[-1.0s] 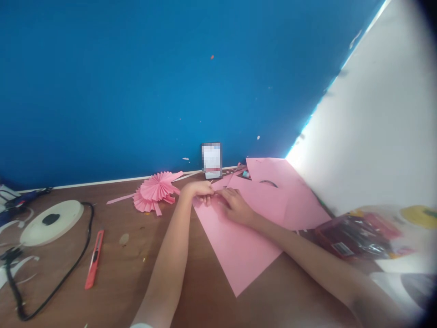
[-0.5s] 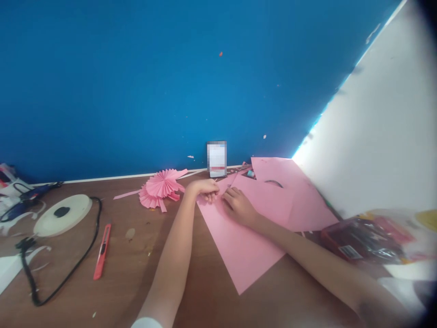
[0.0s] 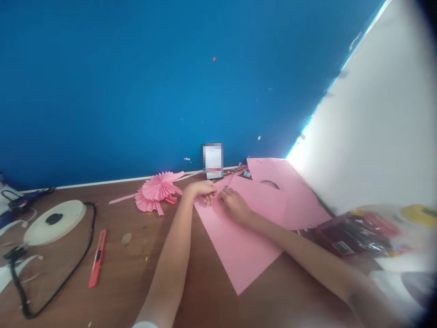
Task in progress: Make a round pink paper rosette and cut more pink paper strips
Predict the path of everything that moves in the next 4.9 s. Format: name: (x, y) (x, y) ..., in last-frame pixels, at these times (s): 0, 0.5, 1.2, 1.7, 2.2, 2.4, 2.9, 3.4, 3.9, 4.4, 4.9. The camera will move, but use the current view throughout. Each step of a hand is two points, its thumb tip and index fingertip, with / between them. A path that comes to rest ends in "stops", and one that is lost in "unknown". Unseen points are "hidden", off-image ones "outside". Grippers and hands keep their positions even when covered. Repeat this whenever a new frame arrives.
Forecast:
small pink paper strip: (218, 193) (227, 185) (229, 186) (229, 186) (228, 186) (228, 186) (227, 185) (227, 187) stops
left hand: (217, 194)/(215, 197) (228, 187)/(226, 194) (231, 187)/(227, 196) (231, 190)/(228, 196) (229, 188)/(225, 193) (228, 188)/(224, 194) (228, 187)/(225, 194) (229, 189)/(224, 195) (228, 190)/(226, 187) (226, 191)/(227, 188) (225, 190)/(228, 186)
right hand: (224, 200)/(221, 202) (230, 188)/(228, 192) (232, 187)/(231, 186) (235, 190)/(231, 183) (229, 191)/(229, 183) (228, 190)/(228, 181) (230, 190)/(228, 181) (229, 192)/(228, 184) stops

